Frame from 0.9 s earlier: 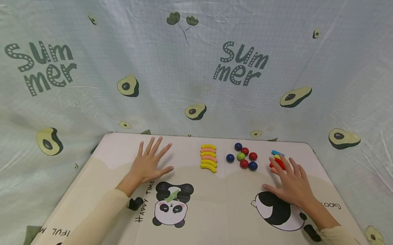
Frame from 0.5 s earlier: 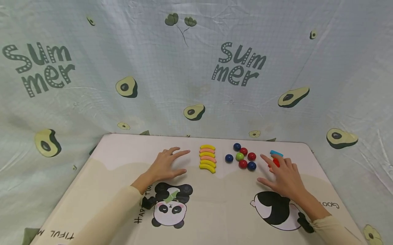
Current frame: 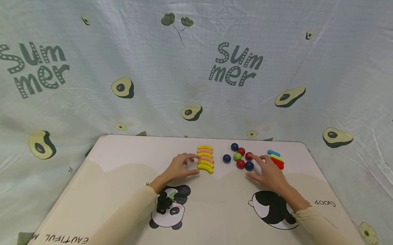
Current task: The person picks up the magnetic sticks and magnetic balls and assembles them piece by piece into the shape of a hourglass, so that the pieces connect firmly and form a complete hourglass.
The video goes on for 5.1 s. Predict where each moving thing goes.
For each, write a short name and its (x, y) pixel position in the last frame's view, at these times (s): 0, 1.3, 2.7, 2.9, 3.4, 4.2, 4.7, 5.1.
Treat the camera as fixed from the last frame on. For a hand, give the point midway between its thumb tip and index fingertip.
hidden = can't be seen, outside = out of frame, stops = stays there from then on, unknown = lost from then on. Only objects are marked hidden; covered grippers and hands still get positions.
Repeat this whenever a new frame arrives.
yellow curved magnetic stick: (206, 167) (203, 169) (197, 173) (196, 173) (195, 175) (197, 178) stops
dark blue magnetic ball: (249, 166) (252, 168) (248, 178) (243, 179) (229, 179) (211, 179) stops
left hand: (197, 165) (196, 169) (198, 173) (197, 173) (196, 175) (198, 179) stops
right hand: (246, 165) (246, 168) (244, 179) (239, 179) (226, 180) (207, 179) stops

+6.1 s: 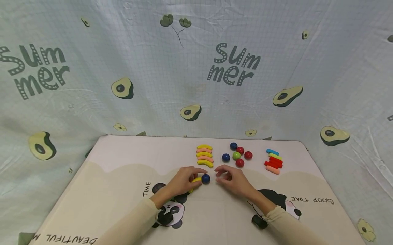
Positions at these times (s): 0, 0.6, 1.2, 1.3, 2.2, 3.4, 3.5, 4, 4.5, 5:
dark blue magnetic ball: (206, 179) (203, 179) (198, 179) (198, 179) (197, 178) (197, 178) (197, 178) (200, 178) stops
yellow curved magnetic stick: (206, 162) (206, 162) (205, 162) (205, 162) (215, 176) (215, 176) (216, 175) (223, 177) (222, 177) (217, 176)
right hand: (213, 176) (212, 167) (206, 165) (206, 165) (218, 177) (211, 175) (212, 175) (219, 175) (217, 176) (212, 175)

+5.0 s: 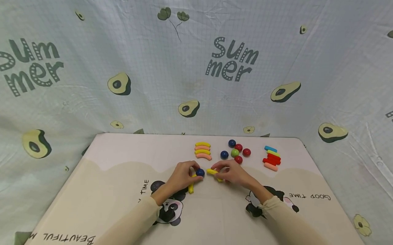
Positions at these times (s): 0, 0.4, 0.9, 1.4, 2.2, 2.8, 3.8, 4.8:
yellow curved magnetic stick: (192, 183) (192, 183) (192, 185) (193, 186) (192, 186) (193, 190) (193, 190) (192, 193)
yellow curved magnetic stick: (216, 174) (214, 174) (213, 173) (212, 174) (212, 174) (210, 173) (210, 172) (203, 170)
left hand: (199, 174) (200, 174) (200, 175) (200, 174) (201, 175) (199, 177) (210, 173) (203, 171)
right hand: (210, 172) (209, 173) (211, 173) (210, 173) (217, 170) (232, 161) (234, 161) (239, 162)

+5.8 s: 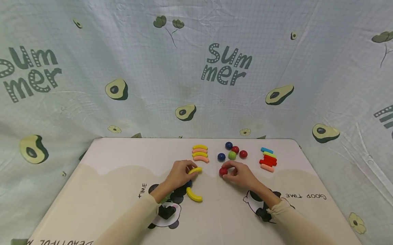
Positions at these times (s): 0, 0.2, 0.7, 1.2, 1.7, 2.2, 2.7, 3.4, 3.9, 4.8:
dark blue magnetic ball: (189, 184) (189, 184) (188, 183) (189, 184) (189, 185) (188, 187) (185, 189) (183, 190) (179, 192) (179, 192)
yellow curved magnetic stick: (194, 171) (194, 171) (195, 171) (195, 172) (195, 172) (193, 173) (188, 174) (188, 174) (182, 175) (183, 175)
red magnetic ball: (223, 172) (216, 172) (209, 171) (207, 172) (207, 172) (204, 172) (199, 171) (196, 172) (191, 172) (191, 172)
pink curved magnetic stick: (201, 159) (201, 159) (201, 159) (201, 159) (201, 159) (201, 159) (201, 159) (201, 159) (201, 158) (210, 165)
right hand: (220, 172) (213, 172) (205, 172) (204, 172) (204, 172) (206, 172) (207, 168) (204, 162) (200, 160) (208, 167)

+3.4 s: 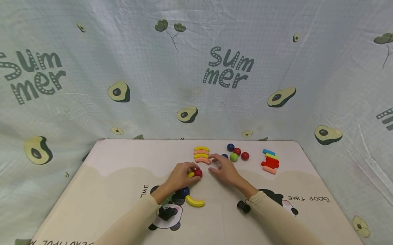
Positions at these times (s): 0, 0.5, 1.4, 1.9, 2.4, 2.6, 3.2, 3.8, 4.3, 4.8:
pink curved magnetic stick: (203, 160) (203, 160) (212, 167) (215, 170) (214, 170) (214, 170) (218, 169) (221, 171) (215, 172) (209, 173)
right hand: (206, 164) (201, 161) (210, 169) (212, 172) (208, 171) (206, 171) (211, 169) (216, 171) (210, 171) (204, 173)

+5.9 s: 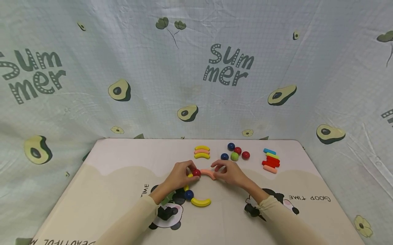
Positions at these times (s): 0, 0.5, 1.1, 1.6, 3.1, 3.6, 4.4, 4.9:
yellow curved magnetic stick: (187, 180) (187, 181) (187, 182) (186, 187) (183, 190) stops
pink curved magnetic stick: (208, 173) (208, 172) (206, 170) (206, 171) (202, 172) stops
red magnetic ball: (246, 155) (246, 155) (246, 155) (246, 154) (245, 157) (243, 160) (222, 176) (215, 177)
left hand: (195, 174) (194, 174) (196, 171) (199, 172) (204, 173) (204, 173) (204, 171) (202, 171)
right hand: (210, 171) (224, 165) (239, 153) (242, 151) (240, 156) (238, 160) (218, 175) (211, 176)

